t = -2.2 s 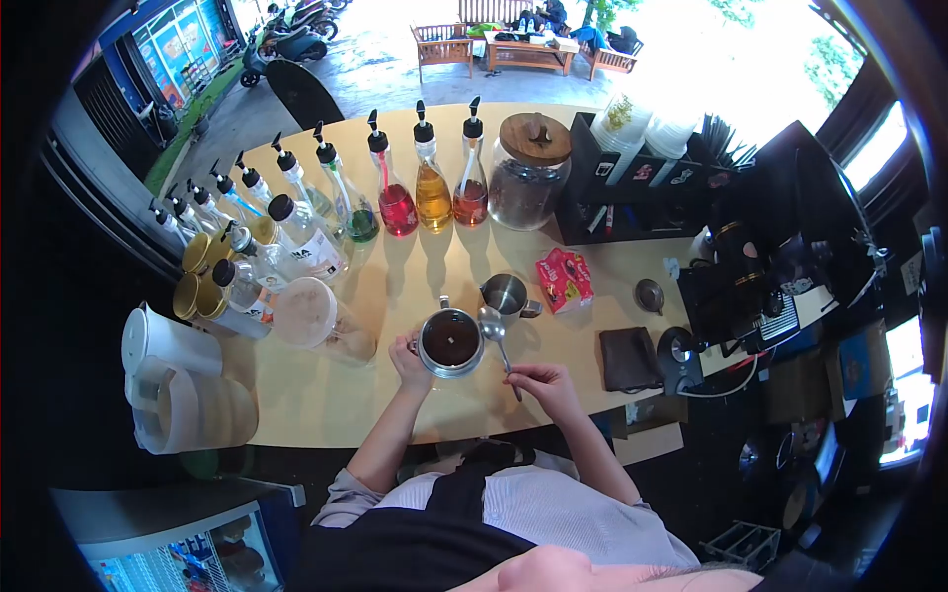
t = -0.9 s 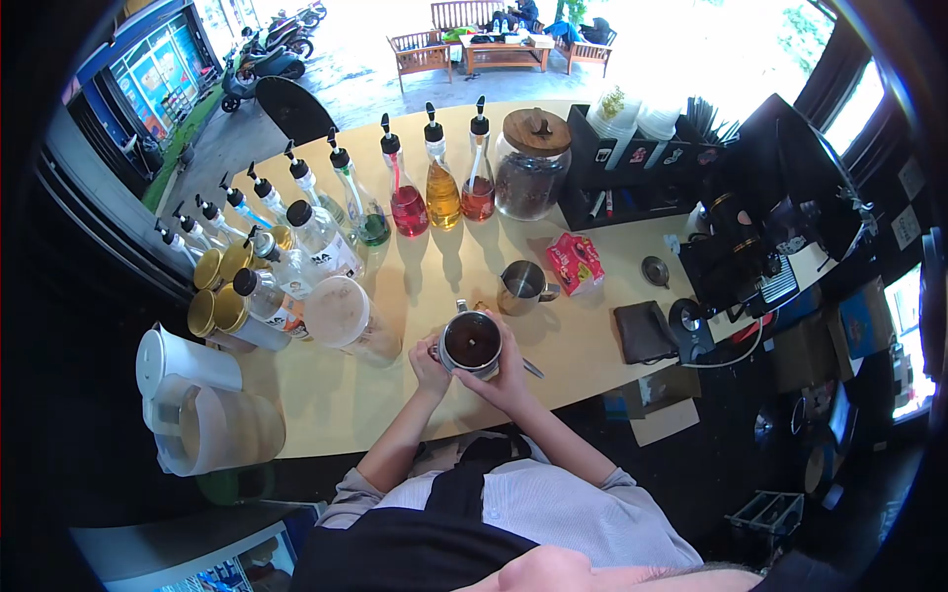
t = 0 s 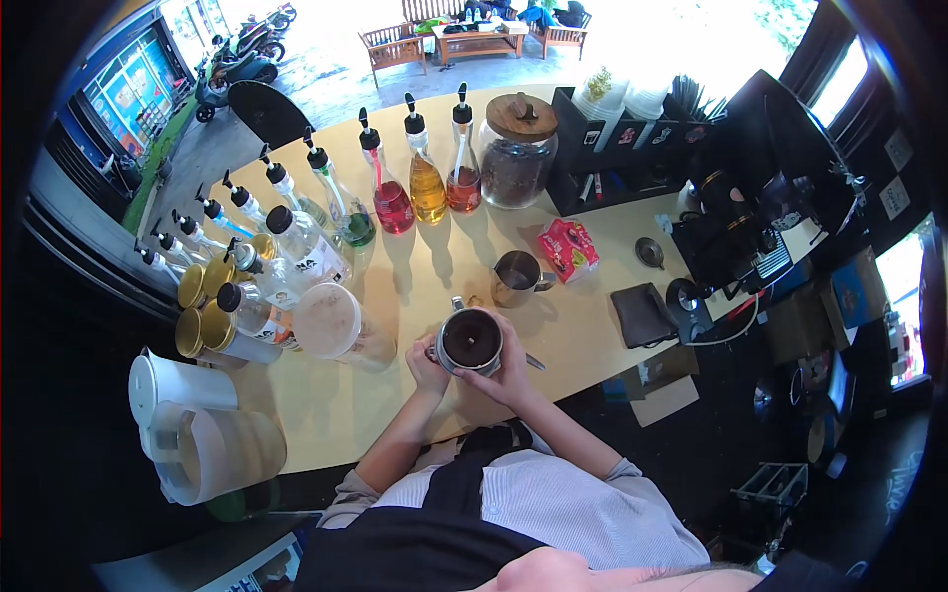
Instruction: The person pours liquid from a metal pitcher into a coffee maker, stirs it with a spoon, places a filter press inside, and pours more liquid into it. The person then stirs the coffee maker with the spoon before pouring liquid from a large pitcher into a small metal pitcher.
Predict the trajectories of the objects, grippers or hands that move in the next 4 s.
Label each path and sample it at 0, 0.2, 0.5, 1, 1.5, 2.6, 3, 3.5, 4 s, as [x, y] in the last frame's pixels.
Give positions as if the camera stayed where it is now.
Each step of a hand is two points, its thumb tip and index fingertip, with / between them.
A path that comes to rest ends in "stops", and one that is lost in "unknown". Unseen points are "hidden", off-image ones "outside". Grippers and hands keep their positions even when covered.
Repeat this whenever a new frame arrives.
metal drip coffee maker on glass mug: [470, 340] [468, 341] [468, 342] [468, 341] [467, 342] [463, 303] [466, 307] stops
small metal pitcher: [515, 277] [515, 277] [515, 277] [515, 277] [515, 277] [515, 277] [515, 277] [521, 278] [567, 333]
left hand: [414, 334]/[438, 349] [413, 336]/[442, 334] [413, 335]/[441, 342] [411, 335]/[440, 343] [411, 334]/[440, 344] [413, 314]/[434, 330] [406, 323]/[431, 325] [512, 370]/[530, 356] [516, 357]/[521, 333]
right hand: [459, 368]/[487, 308] [459, 368]/[487, 309] [459, 368]/[488, 309] [459, 368]/[488, 308] [458, 371]/[486, 311] [464, 337]/[472, 275] [472, 337]/[491, 275] [538, 286]/[549, 278] [593, 317]/[589, 337]

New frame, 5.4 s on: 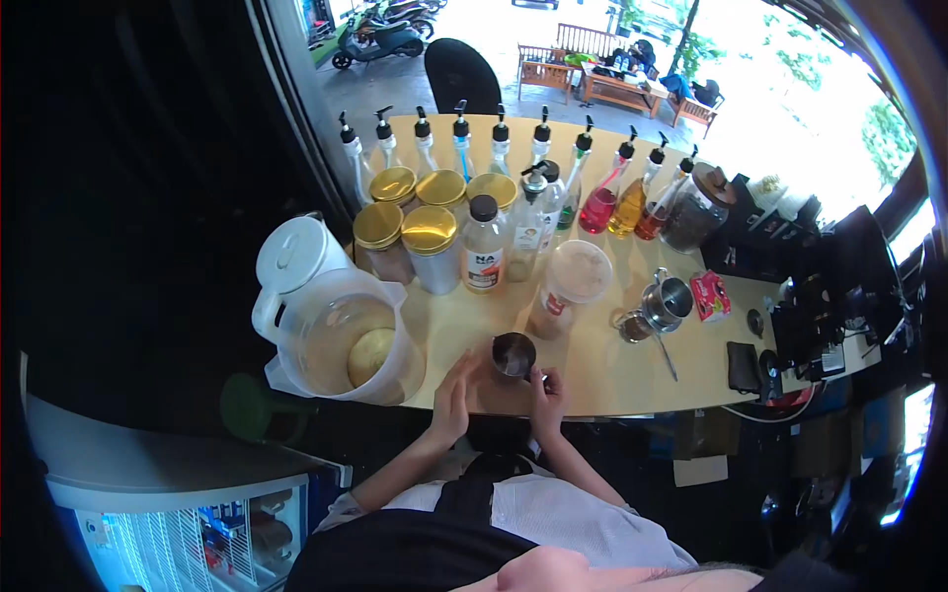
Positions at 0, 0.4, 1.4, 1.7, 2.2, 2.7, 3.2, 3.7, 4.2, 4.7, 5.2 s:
large translucent plastic pitcher: [347, 340] [347, 340] [357, 356] [372, 357] [387, 361] [400, 352] [405, 353] [406, 355] [411, 354] stops
left hand: [458, 374]/[475, 362] [302, 438]/[315, 411] [306, 366]/[298, 364] [292, 371]/[299, 371] [303, 367]/[305, 371] [290, 357]/[306, 363] [294, 356]/[314, 369] [295, 362]/[305, 359] [295, 356]/[316, 358] [303, 353]/[326, 371] [301, 354]/[326, 370]
right hand: [534, 367]/[537, 376] [420, 399]/[438, 339] [377, 423]/[417, 332] [388, 433]/[422, 342] [401, 434]/[432, 344] [406, 427]/[436, 344] [409, 426]/[437, 347] [411, 424]/[437, 349] [412, 427]/[434, 355] stops

